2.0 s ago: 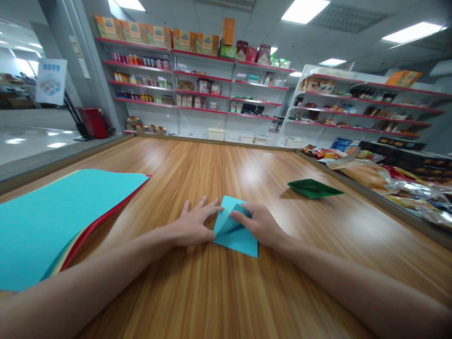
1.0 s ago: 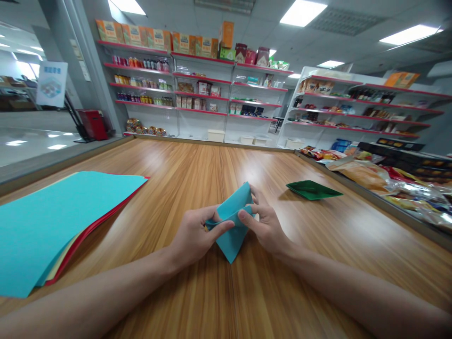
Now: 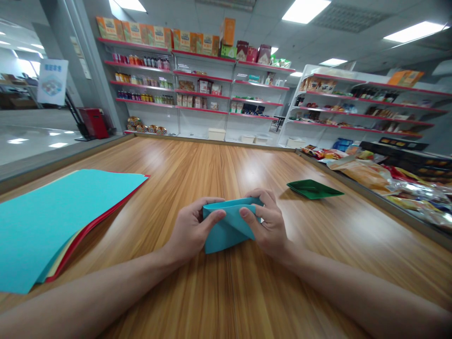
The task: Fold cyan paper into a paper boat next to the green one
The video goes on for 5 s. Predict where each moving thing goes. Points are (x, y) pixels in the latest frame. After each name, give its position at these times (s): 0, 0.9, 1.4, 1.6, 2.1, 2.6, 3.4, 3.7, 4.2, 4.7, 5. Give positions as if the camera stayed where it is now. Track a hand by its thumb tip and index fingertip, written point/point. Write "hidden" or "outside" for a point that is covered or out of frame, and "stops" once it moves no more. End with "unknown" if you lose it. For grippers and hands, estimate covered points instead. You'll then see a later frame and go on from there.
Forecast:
folded cyan paper: (230, 226) (231, 227) (231, 228) (231, 227) (231, 231) (232, 233) (236, 233) stops
left hand: (225, 211)/(224, 203) (215, 202)/(227, 204) (224, 208)/(230, 205) (223, 209)/(230, 207) (217, 208)/(230, 208) (224, 216)/(232, 209) (222, 222)/(235, 211) (224, 222)/(234, 210) (228, 223)/(232, 230) (227, 227)/(238, 211) (226, 226)/(237, 209)
right hand: (244, 210)/(242, 221) (245, 208)/(241, 216) (245, 207)/(241, 216) (246, 207)/(241, 216) (248, 208)/(245, 223) (247, 208)/(247, 224) stops

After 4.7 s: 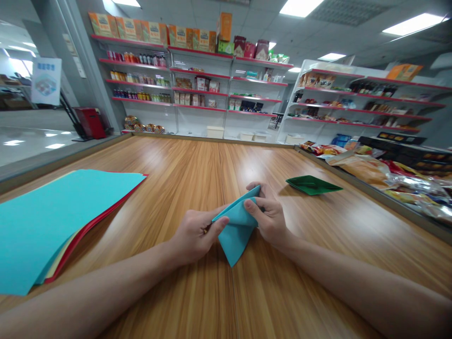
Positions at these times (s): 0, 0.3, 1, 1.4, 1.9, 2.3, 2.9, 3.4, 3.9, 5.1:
left hand: (226, 222)/(236, 207) (225, 222)/(235, 205) (227, 224)/(236, 206) (227, 223)/(235, 207) (226, 221)/(235, 208) (226, 221)/(234, 208) (226, 221)/(235, 211) (230, 216)/(236, 226) (231, 217)/(238, 225) (231, 215)/(236, 228)

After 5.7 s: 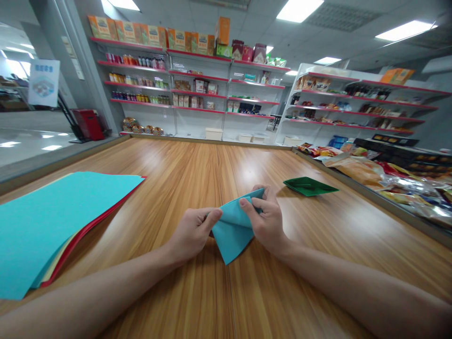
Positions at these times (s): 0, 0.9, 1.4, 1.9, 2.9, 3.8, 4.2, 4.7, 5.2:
left hand: (222, 211)/(221, 232) (219, 211)/(226, 226) (223, 222)/(214, 243) (217, 224)/(212, 246) (226, 227)/(227, 239) (229, 224)/(236, 227) stops

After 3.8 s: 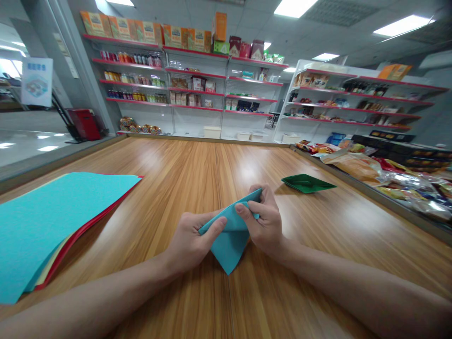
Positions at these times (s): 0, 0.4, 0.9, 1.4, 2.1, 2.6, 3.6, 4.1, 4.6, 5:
folded cyan paper: (230, 233) (229, 233) (230, 233) (230, 233) (230, 235) (230, 235) (230, 235) (230, 235) (231, 242) (233, 237)
left hand: (225, 223)/(233, 227) (225, 223)/(234, 223) (226, 223)/(235, 225) (226, 223)/(234, 226) (225, 225)/(232, 233) (225, 226)/(230, 234) (225, 225)/(228, 236) (224, 225)/(225, 240) (227, 229)/(227, 244) (222, 224)/(200, 244)
right hand: (240, 205)/(249, 224) (239, 206)/(248, 226) (239, 206)/(249, 225) (239, 206)/(249, 225) (242, 208)/(250, 223) (243, 206)/(246, 222) (242, 205)/(246, 211) (240, 204)/(246, 209) (242, 203)/(240, 210) (247, 198)/(245, 207)

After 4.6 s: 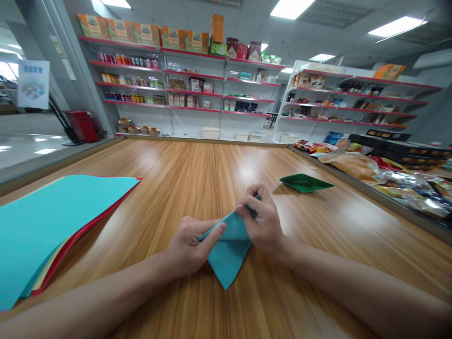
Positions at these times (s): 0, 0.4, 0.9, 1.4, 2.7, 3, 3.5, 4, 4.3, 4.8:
folded cyan paper: (229, 243) (230, 239) (227, 267) (223, 275) (206, 192) (218, 194) (228, 194) (234, 193) stops
left hand: (225, 230)/(225, 245) (220, 225)/(198, 246) (220, 228)/(200, 254) (224, 244)/(196, 256) (194, 197)/(196, 224) (203, 196)/(201, 225) (215, 196)/(217, 220) (223, 192)/(225, 218) (225, 192)/(227, 220) (225, 194)/(227, 222)
right hand: (240, 205)/(238, 211) (244, 199)/(242, 208) (228, 218)/(229, 228) (220, 233)/(218, 221) (225, 207)/(219, 210) (212, 231)/(209, 259) (224, 209)/(224, 224) (232, 205)/(235, 216) (236, 203)/(240, 212) (238, 198)/(239, 202)

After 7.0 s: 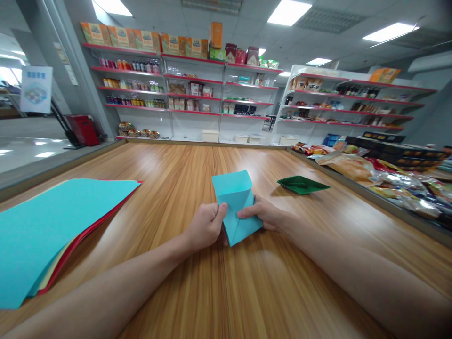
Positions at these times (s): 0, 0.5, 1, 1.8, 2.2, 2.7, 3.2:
left hand: (229, 204)/(228, 234) (228, 206)/(222, 226) (212, 196)/(212, 209) stops
right hand: (239, 216)/(229, 202) (239, 211)/(229, 199) (228, 208)/(223, 196) (232, 203)/(228, 198) (233, 201)/(229, 197) (238, 196)/(229, 197) (254, 185)/(237, 191)

